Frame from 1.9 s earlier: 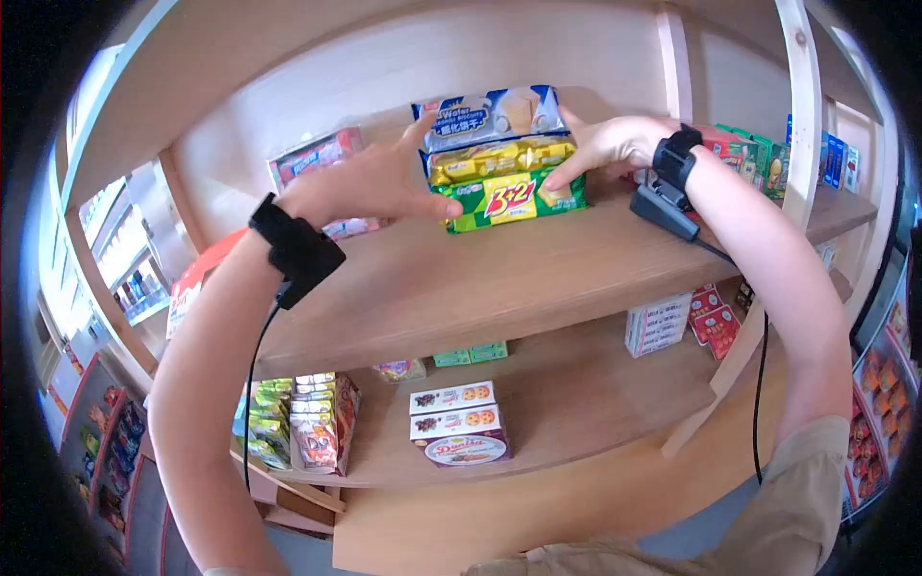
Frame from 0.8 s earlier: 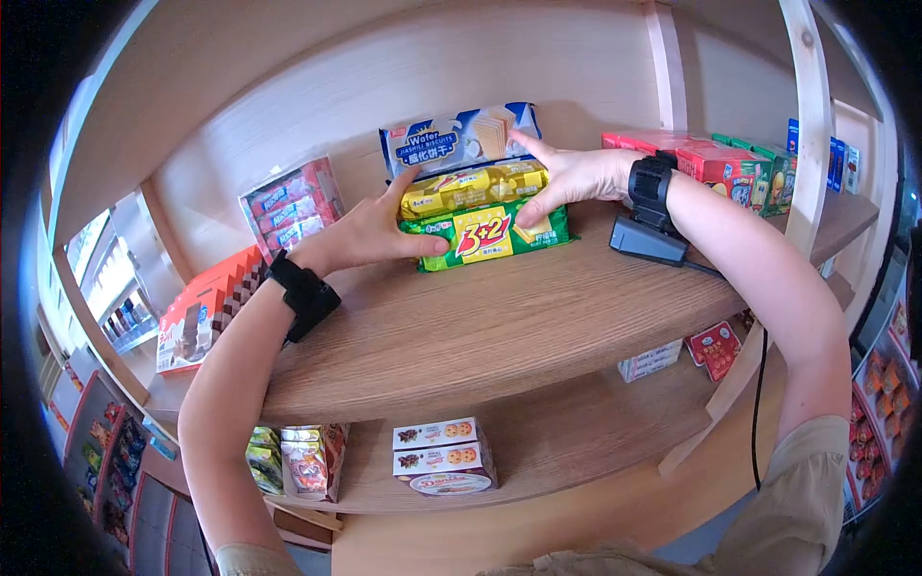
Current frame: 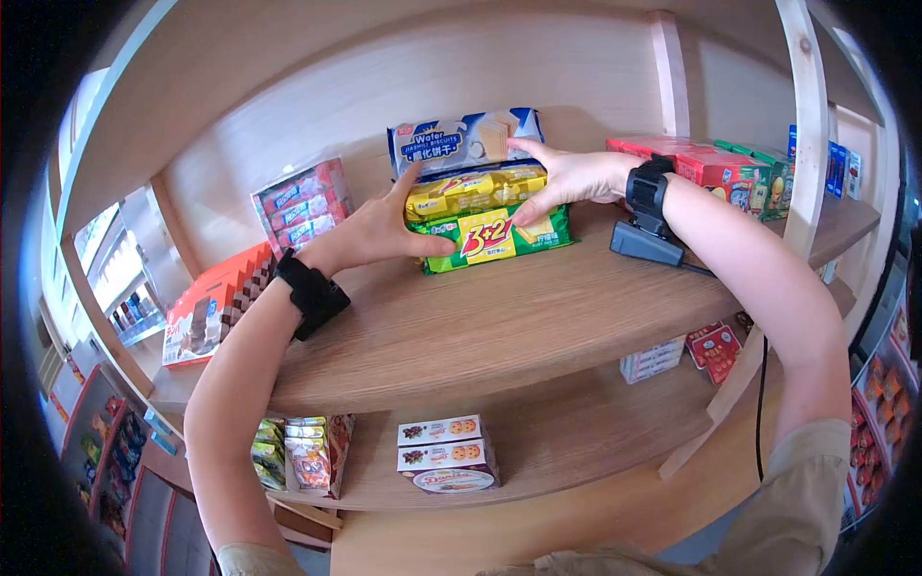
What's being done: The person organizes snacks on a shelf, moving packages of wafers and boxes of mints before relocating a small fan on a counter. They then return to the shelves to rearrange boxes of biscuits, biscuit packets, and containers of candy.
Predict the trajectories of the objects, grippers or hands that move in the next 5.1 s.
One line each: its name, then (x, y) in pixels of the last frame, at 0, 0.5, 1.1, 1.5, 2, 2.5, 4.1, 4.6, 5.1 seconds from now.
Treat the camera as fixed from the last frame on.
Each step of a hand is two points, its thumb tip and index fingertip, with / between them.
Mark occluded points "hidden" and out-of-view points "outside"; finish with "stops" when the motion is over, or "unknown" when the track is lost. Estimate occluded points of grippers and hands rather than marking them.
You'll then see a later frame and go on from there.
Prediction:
green 3+2 biscuit pack: (490, 238) (490, 234) (488, 233) (488, 233) (488, 239) (490, 246) (627, 324) (768, 426) (781, 440)
yellow 3+2 biscuit pack: (477, 193) (474, 193) (474, 191) (473, 190) (471, 195) (471, 198) (561, 205) (701, 284) (787, 351)
left hand: (453, 249)/(413, 168) (451, 249)/(415, 165) (451, 246)/(417, 167) (451, 243)/(416, 157) (447, 253)/(413, 157) (446, 270)/(417, 167) (542, 349)/(465, 155) (714, 441)/(693, 211) (740, 465)/(744, 313)
right hand: (518, 225)/(510, 151) (512, 221)/(508, 138) (511, 222)/(501, 143) (516, 226)/(504, 140) (516, 234)/(505, 141) (525, 239)/(501, 159) (684, 342)/(642, 211) (816, 415)/(812, 288) (803, 472)/(834, 372)

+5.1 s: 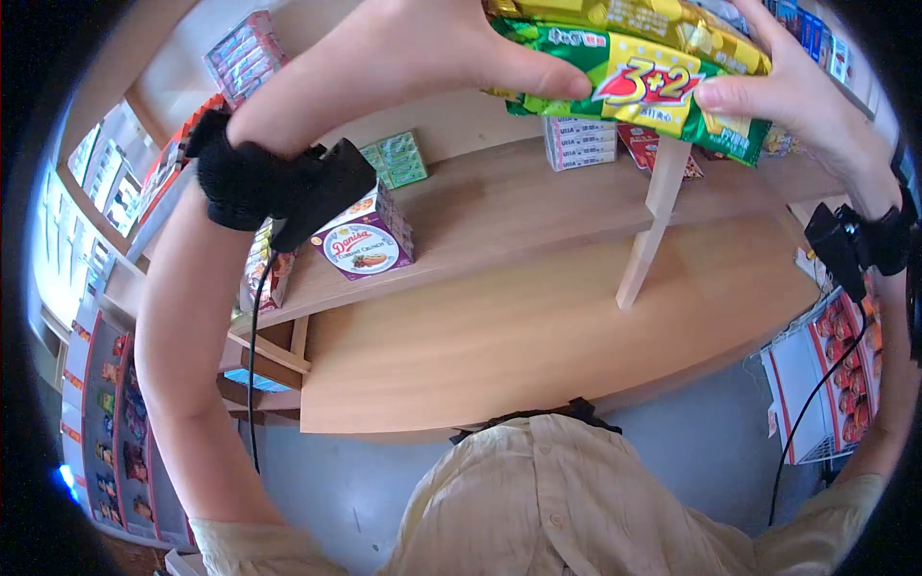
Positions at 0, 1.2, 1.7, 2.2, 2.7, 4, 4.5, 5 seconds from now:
blue wafer biscuit pack: hidden (505, 135) (505, 128) (505, 128) (528, 132) (497, 148) (476, 140) (484, 145)
green 3+2 biscuit pack: (641, 89) (552, 229) (551, 227) (544, 231) stops
yellow 3+2 biscuit pack: (641, 26) (519, 183) stops
white UHA candy multipack: (581, 143) (581, 143) (581, 143) (581, 143) (565, 138) (559, 133) (543, 83) outside
left hand: (556, 91)/outside (488, 207)/(480, 163) (505, 211)/(484, 171) (501, 220)/(492, 185) (526, 125)/(515, 114) (521, 147)/(500, 127) (525, 139)/(512, 117) (432, 204)/(423, 138)
right hand: (679, 103)/(683, 2) (545, 180)/(552, 147) (539, 183)/(549, 144) (567, 125)/(566, 94) (571, 130)/(558, 96) (563, 130)/(557, 90) (565, 96)/(559, 55) outside

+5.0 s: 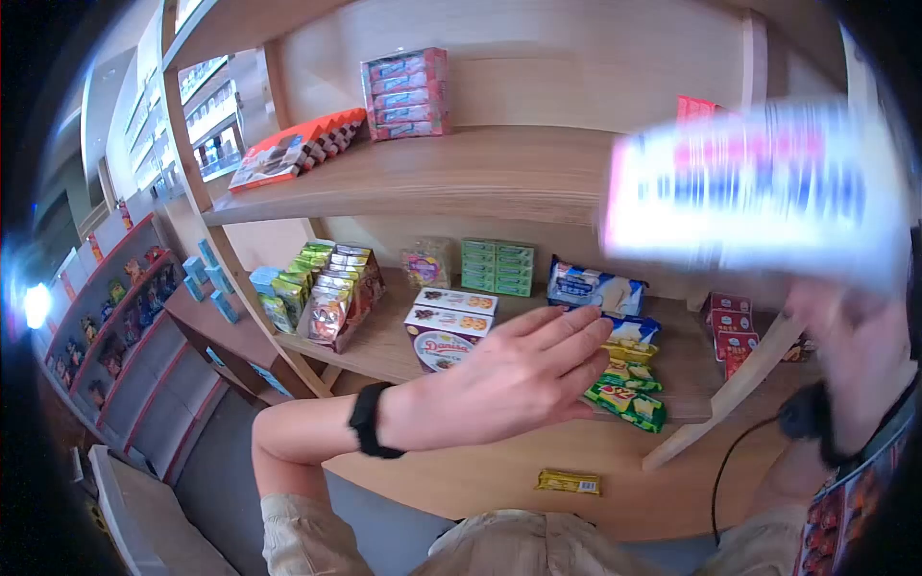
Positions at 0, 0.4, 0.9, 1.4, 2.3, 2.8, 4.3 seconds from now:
white UHA candy multipack: (749, 194) (530, 73) (514, 92) (521, 96) stops
bunch of red cartoon biscuit boxes: (699, 109) (699, 109) (699, 109) (699, 109) (699, 109) (750, 154) (621, 195)
left hand: (577, 406)/(598, 346) (365, 91)/(362, 54) (413, 72)/(407, 44) (427, 74)/(419, 39) (599, 56)/(600, 10) (742, 93)/(703, 88) outside
right hand: (793, 275)/(822, 174) (540, 70)/(535, 32) (517, 89)/(517, 67) (528, 97)/(528, 63) (776, 145)/(752, 72) (780, 197)/(777, 127) (655, 136)/(724, 26)

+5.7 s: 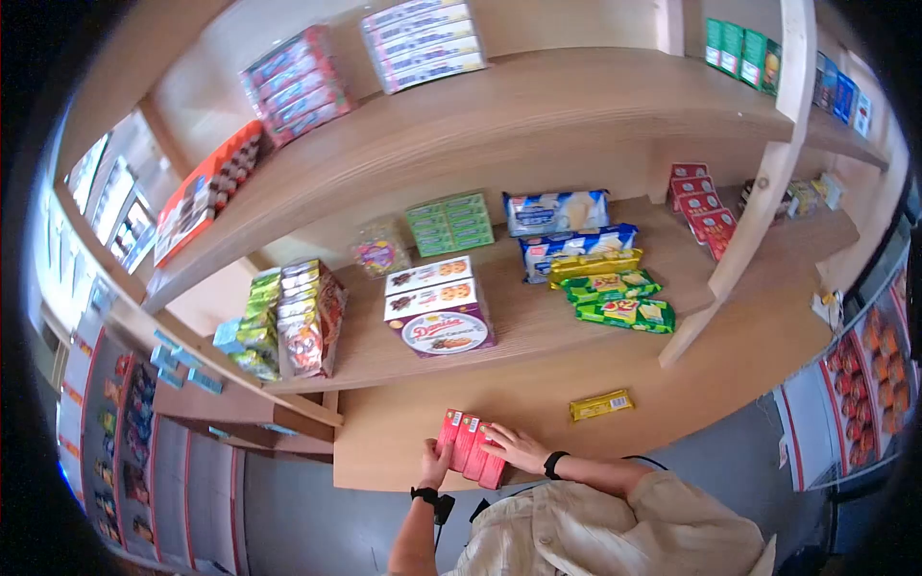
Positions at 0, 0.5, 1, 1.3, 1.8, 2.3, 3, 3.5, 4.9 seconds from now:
blue wafer biscuit pack: (556, 212) (556, 212) (556, 212) (556, 212) (547, 213) (552, 219) (557, 226) (566, 228) (567, 225)
bunch of red cartoon biscuit boxes: (474, 448) (475, 447) (580, 369) stops
left hand: (450, 444)/(440, 441) (448, 452)/(422, 439) (466, 450)/(444, 432) (546, 421)/(536, 394) (553, 264)/(531, 229) (554, 249)/(521, 230) (535, 260)/(524, 238) (552, 243)/(518, 221) (558, 308)/(556, 295)
right hand: (501, 454)/(482, 444) (511, 451)/(481, 435) (594, 353)/(583, 319) (600, 220)/(595, 192) (588, 220)/(579, 198) (594, 215)/(582, 199) (601, 217)/(587, 210) (607, 214)/(592, 213) (648, 324)/(652, 297)

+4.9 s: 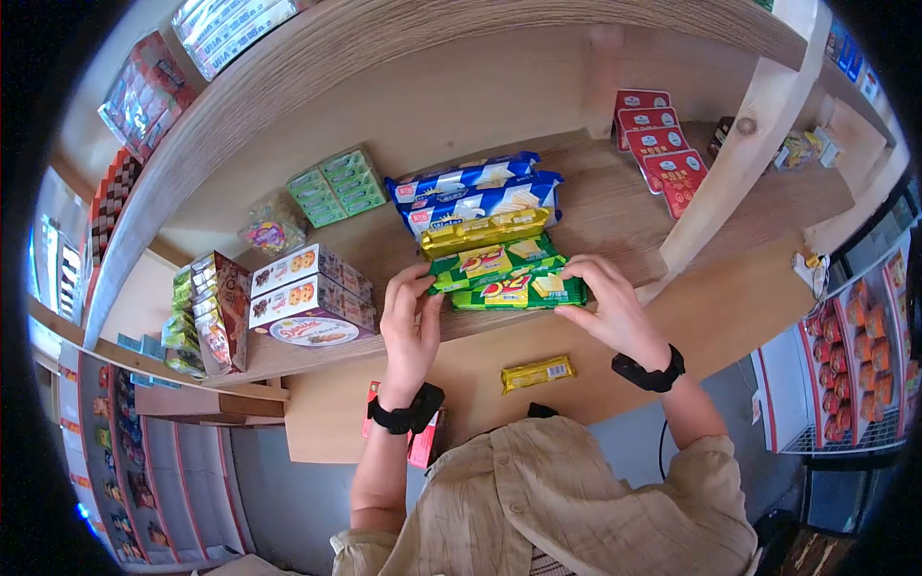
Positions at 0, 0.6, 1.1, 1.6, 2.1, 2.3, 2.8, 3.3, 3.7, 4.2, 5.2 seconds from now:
green 3+2 biscuit pack: (516, 292) (496, 285) (502, 287) (499, 286) (499, 253) (498, 252) (475, 254) (491, 246) stops
yellow 3+2 biscuit pack: (484, 232) (484, 232) (470, 240) (476, 229) (599, 198) (611, 201) (542, 262) (511, 283) (497, 297) (500, 291) (497, 289)
left hand: (436, 295)/(431, 279) (440, 316)/(424, 311) (478, 318)/(459, 268) (470, 315)/(458, 273) (472, 285)/(453, 242) (478, 287)/(452, 241) (469, 295)/(429, 239) (469, 318)/(425, 249) (476, 323)/(442, 258) (459, 316)/(426, 290) (461, 307)/(420, 278)
right hand: (563, 310)/(569, 276) (560, 303)/(564, 257) (531, 239)/(518, 212) (524, 243)/(526, 220) (644, 213)/(604, 210) (653, 220)/(610, 215) (590, 293)/(587, 256) (568, 301)/(548, 270) (548, 312)/(536, 292) (557, 379)/(555, 351) (564, 391)/(565, 370)

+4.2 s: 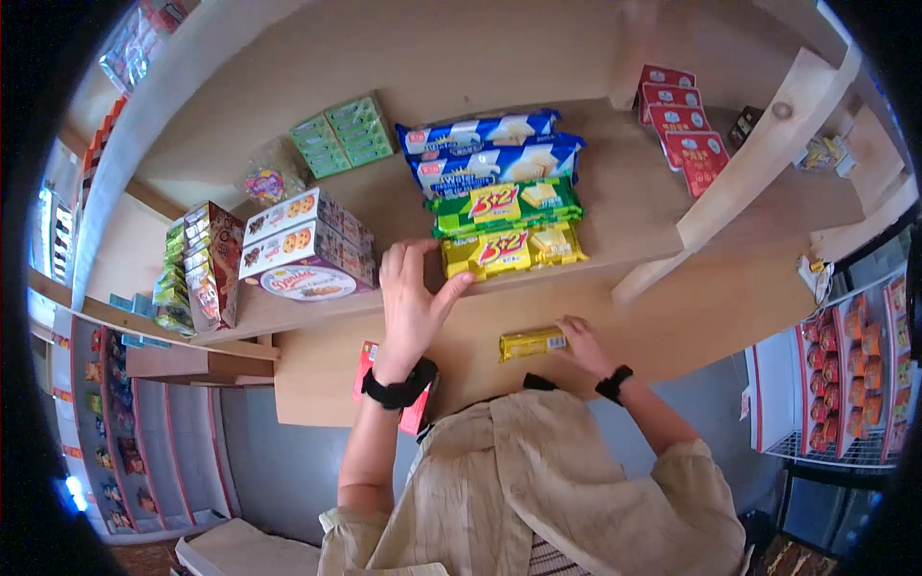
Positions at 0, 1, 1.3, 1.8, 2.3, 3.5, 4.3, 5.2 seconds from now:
green 3+2 biscuit pack: (503, 204) (503, 204) (503, 204) (503, 204) (503, 204) (502, 203) (502, 199) (441, 159)
yellow 3+2 biscuit pack: (533, 341) (543, 342) (561, 343) (560, 316) (536, 340) (558, 160) (563, 158) (583, 137)
left hand: (465, 274)/(432, 244) (468, 265)/(426, 231) (473, 261)/(428, 226) (479, 324)/(453, 277) (500, 345)/(482, 295) (458, 223)/(435, 186) (468, 227)/(459, 184) (394, 199)/(382, 193)
right hand: (557, 351)/(557, 322) (565, 364)/(568, 342) (603, 348)/(591, 337) (592, 356)/(598, 325) (567, 375)/(577, 319) (578, 199)/(597, 157) (578, 200)/(606, 164) (590, 181)/(620, 147)

